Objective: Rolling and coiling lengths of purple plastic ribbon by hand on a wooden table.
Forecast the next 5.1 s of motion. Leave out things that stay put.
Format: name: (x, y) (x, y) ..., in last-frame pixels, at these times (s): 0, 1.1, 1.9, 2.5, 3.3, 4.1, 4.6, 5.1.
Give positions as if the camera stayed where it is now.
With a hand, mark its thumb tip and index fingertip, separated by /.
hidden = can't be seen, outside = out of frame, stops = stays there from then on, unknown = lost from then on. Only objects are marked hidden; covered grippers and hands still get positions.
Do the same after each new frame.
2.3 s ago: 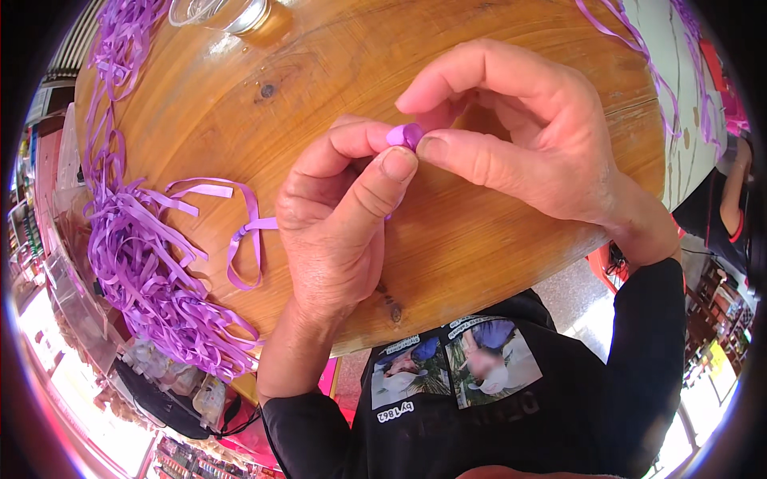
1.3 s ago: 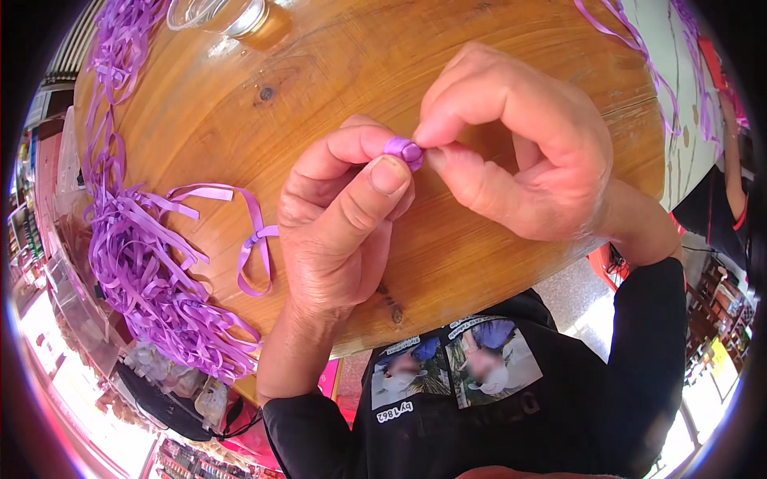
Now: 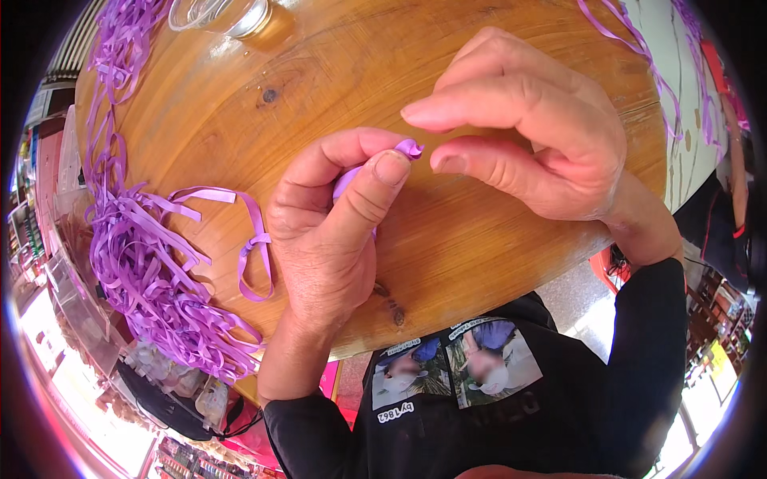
purple ribbon lanyard with clasp: (389, 162) (353, 188) (390, 159) (320, 163) (346, 273) (333, 301) (282, 248) (313, 233)
left hand: (391, 171)/(385, 137) (401, 171)/(398, 150) (388, 163)/(385, 153) (284, 224)/(282, 208) (281, 280)/(296, 251) (356, 295)/(338, 285) (144, 356)/(145, 345) (155, 358)/(153, 351)
right hand: (450, 158)/(424, 118) (448, 180)/(408, 128) (462, 144)/(450, 107) unknown

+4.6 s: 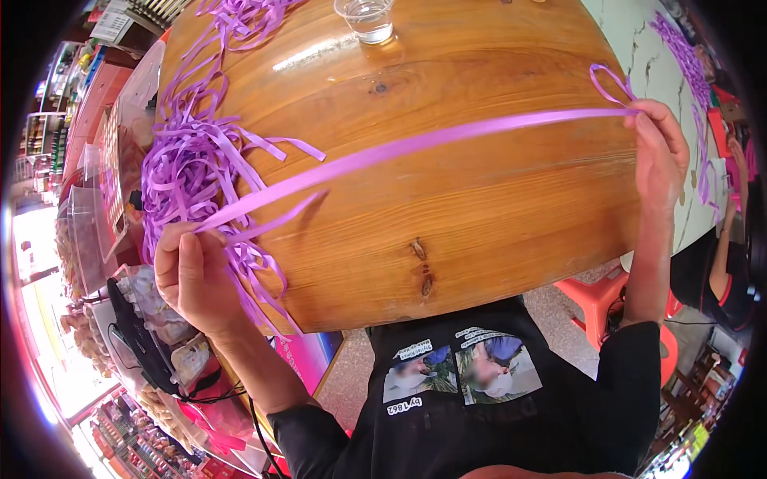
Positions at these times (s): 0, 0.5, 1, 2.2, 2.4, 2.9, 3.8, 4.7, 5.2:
purple ribbon lanyard with clasp: (407, 144) (415, 157) (386, 184) (411, 195) (412, 199) (415, 203) (422, 209) (425, 212) (443, 189)
left hand: (183, 237)/(190, 228) (170, 270)/(172, 262) (155, 230)/(169, 223) (402, 206)/(402, 190) (410, 211)/(406, 193) (419, 213)/(415, 199) (426, 220)/(416, 204) (429, 223)/(421, 200) (441, 259)/(430, 239)
right hand: (643, 118)/(635, 103) (678, 116)/(671, 102) (675, 98)/(672, 76) (436, 202)/(420, 174) (432, 206)/(416, 183) (438, 203)/(420, 188) (430, 219)/(425, 195) (445, 226)/(422, 188) (453, 268)/(453, 234)

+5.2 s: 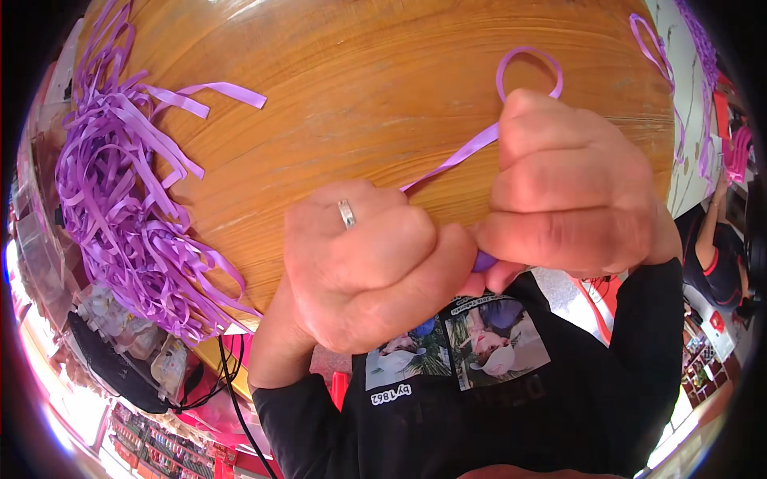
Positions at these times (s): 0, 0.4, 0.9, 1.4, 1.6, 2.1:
purple ribbon lanyard with clasp: (473, 150) (454, 187) (688, 125) (666, 84) (668, 92) (674, 38)
left hand: (463, 255)/(456, 236) (479, 228)/(433, 126) (387, 155)/(387, 117) (405, 158)/(414, 136) (407, 163)/(422, 144) (403, 160)/(420, 144)
right hand: (491, 282)/(495, 233) (484, 219)/(483, 193) unknown

